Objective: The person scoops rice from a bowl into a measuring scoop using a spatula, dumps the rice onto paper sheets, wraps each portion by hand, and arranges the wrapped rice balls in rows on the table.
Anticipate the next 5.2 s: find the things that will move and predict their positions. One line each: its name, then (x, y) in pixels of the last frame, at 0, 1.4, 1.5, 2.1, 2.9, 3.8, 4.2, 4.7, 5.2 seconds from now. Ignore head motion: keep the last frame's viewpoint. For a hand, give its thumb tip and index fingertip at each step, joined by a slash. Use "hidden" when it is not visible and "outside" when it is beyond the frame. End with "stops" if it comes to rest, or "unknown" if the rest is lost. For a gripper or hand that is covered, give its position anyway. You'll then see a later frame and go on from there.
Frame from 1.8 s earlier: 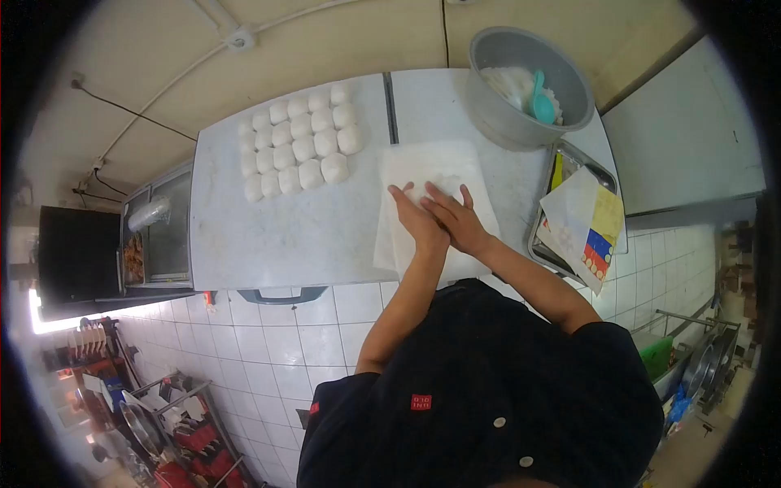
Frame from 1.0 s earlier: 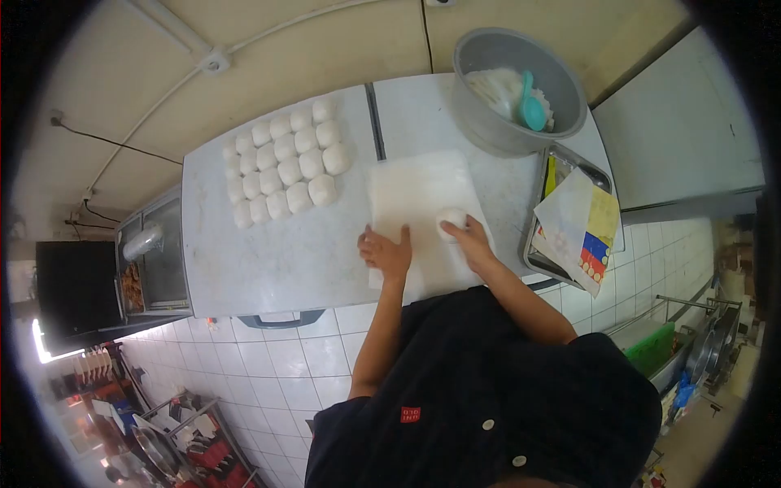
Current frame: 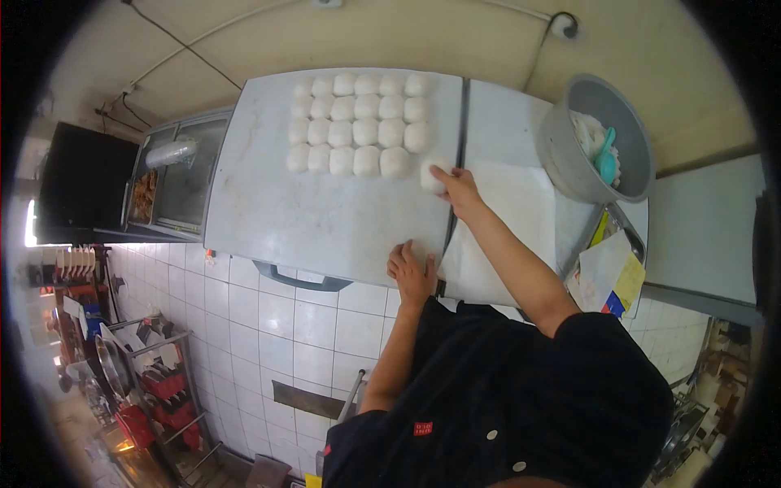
teal measuring scoop: (605, 162) (605, 162) (605, 162) (605, 160) (609, 78) (651, 100) (597, 108) (589, 160) (617, 182)
white slotted rice spatula: (588, 141) (588, 141) (588, 141) (589, 138) (556, 144) (592, 162) (644, 124) (629, 118) (634, 119)
left hand: (432, 256)/(410, 240) (633, 140)/(634, 141) (617, 137)/(619, 142) (603, 128)/(606, 130) (592, 70)/(586, 60) (643, 96)/(628, 88) (586, 114)/(580, 108) (575, 154)/(569, 157) (606, 181)/(601, 179)
right hand: (431, 166)/(445, 171) (687, 162)/(681, 160) (681, 152)/(677, 150) (643, 176)/(641, 177) (588, 179)/(584, 175) (632, 182)/(630, 183) (668, 154)/(668, 141) (653, 151)/(663, 135) (653, 152)/(663, 135)

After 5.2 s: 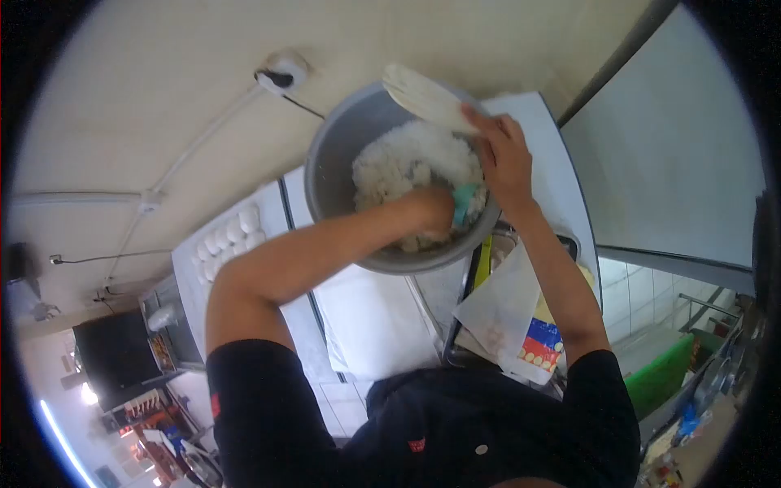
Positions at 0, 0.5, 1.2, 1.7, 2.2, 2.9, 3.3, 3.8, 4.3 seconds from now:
teal measuring scoop: (464, 201) (362, 217) (369, 204) (367, 200) (351, 205) (289, 284) (290, 340) (279, 363) (280, 365)
white slotted rice spatula: (433, 101) (409, 190) (385, 157) (370, 172) (352, 184) (445, 199) stops
paper-wrapped rice ball: hidden (367, 173) (375, 175) hidden hidden (283, 267) (283, 330) (271, 359) (272, 363)
left hand: (428, 227)/(427, 223) (351, 231)/(357, 249) (354, 233)/(359, 251) (360, 226)/(362, 243) (344, 224)/(350, 238) (280, 336)/(296, 334) (283, 388)/(298, 386) (275, 408)/(286, 402) (275, 408)/(287, 403)
right hand: (474, 142)/(466, 107) (477, 253)/(465, 217) (442, 190)/(422, 181) (406, 202)/(402, 182) (394, 218)/(390, 191) (551, 273)/(424, 189) unknown

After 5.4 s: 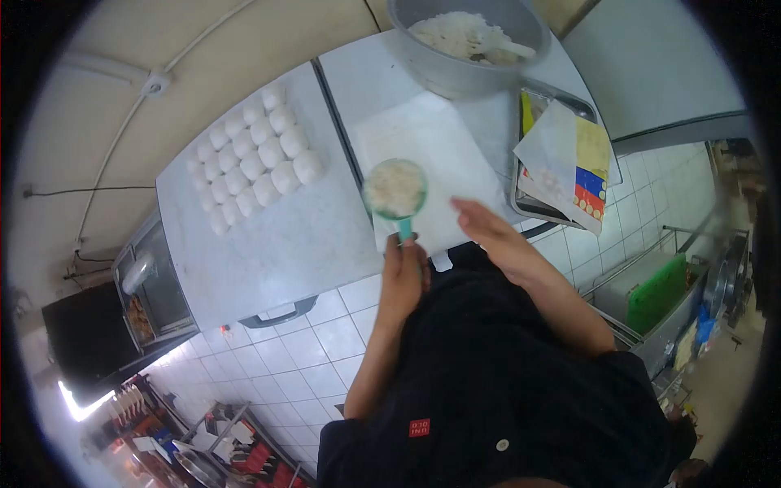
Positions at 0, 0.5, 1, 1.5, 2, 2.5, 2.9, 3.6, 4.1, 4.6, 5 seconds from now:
teal measuring scoop: (398, 200) (478, 165) (441, 185) (472, 13) (466, 22) stops
paper-wrapped rice ball: (395, 187) (451, 164) (441, 176) (432, 186) (432, 186) (432, 186) (432, 186) hidden hidden hidden (436, 160)
left hand: (409, 238)/(418, 237) (427, 232)/(396, 208) (436, 241)/(403, 209) (441, 258)/(427, 220) (430, 251)/(427, 248) (420, 244)/(415, 242) (420, 236)/(418, 225) (389, 216)/(389, 215) (393, 208)/(393, 216) (397, 221)/(380, 210) (458, 249)/(437, 212)
right hand: (460, 219)/(453, 205) (475, 191)/(478, 168) (454, 211)/(445, 182) (496, 36)/(519, 2) (469, 242)/(465, 225) (469, 237)/(468, 230) (483, 217)/(480, 204) (492, 204)/(491, 205) (487, 202)/(488, 203) (483, 213)/(488, 201) (430, 171)/(431, 158)

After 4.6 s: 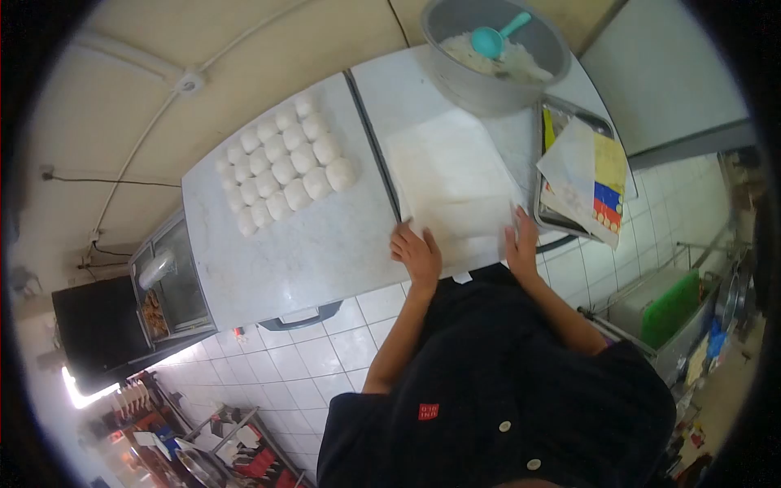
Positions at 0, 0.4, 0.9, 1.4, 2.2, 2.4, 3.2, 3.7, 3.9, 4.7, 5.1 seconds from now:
paper-wrapped rice ball: hidden (464, 173) (463, 178) (459, 183) (459, 187) (460, 195) (458, 216) (464, 212) (461, 218) (414, 237) (365, 255)
white wrapping paper sheet: (454, 188) (451, 179) (450, 179) (453, 179) (449, 179) (452, 184) (459, 211) (470, 189) (468, 193) (433, 184) (406, 177)
left hand: (427, 229)/(411, 218) (484, 258)/(466, 222) (483, 254)/(464, 220) (483, 254)/(465, 220) (481, 239)/(461, 207) (479, 240)/(463, 211) (441, 218)/(442, 208) (453, 192)/(450, 191) (445, 204)/(442, 201) (441, 175)/(420, 182) (395, 189)/(386, 191)
right hand: (509, 223)/(513, 213) (459, 183)/(460, 170) (457, 195)/(458, 174) (491, 193)/(482, 184) (459, 198)/(456, 195) (467, 213)/(465, 208) (478, 209)/(481, 208) (474, 209)/(466, 189) (473, 213)/(471, 195) (457, 207)/(456, 170) (420, 252)/(392, 215)

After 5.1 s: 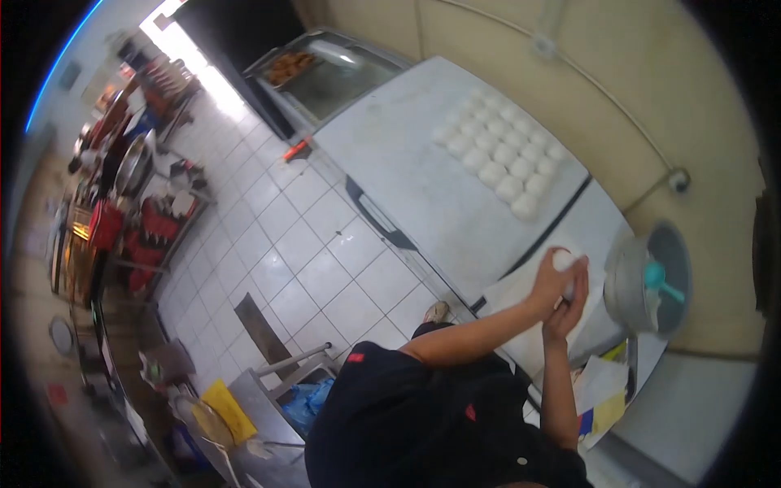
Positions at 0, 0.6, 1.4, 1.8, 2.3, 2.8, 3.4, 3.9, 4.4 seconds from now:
teal measuring scoop: (658, 278) (658, 278) (658, 278) (658, 278) (658, 268) (667, 269) (647, 263) (636, 311) (654, 305)
white slotted rice spatula: (651, 312) (651, 312) (651, 312) (647, 306) (627, 283) (641, 286) (677, 271) (683, 276) (692, 284)
paper-wrapped rice ball: (564, 264) (482, 229) (411, 153) (438, 156) stops
white wrapping paper sheet: (564, 264) (483, 225) hidden hidden hidden hidden hidden hidden hidden
left hand: (581, 262)/(572, 256) (501, 219)/(487, 222) (423, 141)/(407, 140) (650, 206)/(651, 200) (657, 309)/(657, 310) (683, 282)/(692, 286) (649, 256)/(655, 247) (634, 306)/(634, 307) (667, 303)/(656, 299)
right hand: (561, 300)/(572, 269) (485, 272)/(501, 245) (533, 322)/(556, 308) (673, 324)/(674, 324) (646, 314)/(646, 309) (662, 321)/(667, 308) (688, 314)/(695, 308) (687, 316)/(692, 311) (692, 323)/(697, 318)

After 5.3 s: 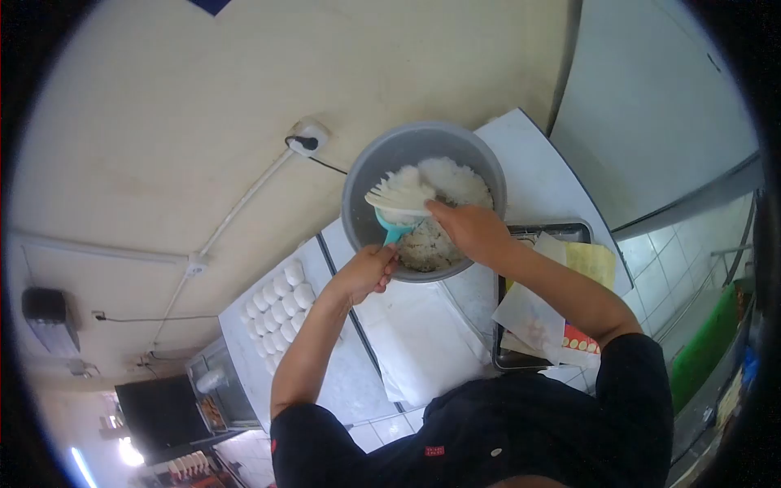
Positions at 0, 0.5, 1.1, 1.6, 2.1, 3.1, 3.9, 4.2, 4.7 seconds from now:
teal measuring scoop: (393, 227) (377, 243) (467, 332) (428, 352) (437, 229) hidden hidden (457, 235) (457, 235)
white slotted rice spatula: (402, 199) (443, 194) (420, 243) hidden hidden hidden hidden hidden hidden
round portion of white rice: (400, 215) (365, 232) (431, 350) (410, 373) (389, 394) (389, 394) (389, 394) hidden hidden
white wrapping paper sheet: (421, 339) (421, 339) (421, 339) (421, 339) (421, 339) (421, 349) (421, 353) (425, 344) (410, 353)
left hand: (396, 243)/(397, 260) (371, 280)/(389, 292) (423, 391)/(392, 374) (424, 398)/(394, 378) outside (414, 408)/(414, 404) (386, 396)/(391, 396) (386, 374)/(388, 379) (416, 415)/(406, 397)
right hand: (440, 217)/(434, 207) (439, 219)/(435, 207) (458, 366)/(457, 351) (431, 383)/(416, 365) (419, 271)/(423, 241) (448, 400)/(444, 387) (464, 383)/(463, 379) (459, 363)/(463, 361) (426, 380)/(427, 366)

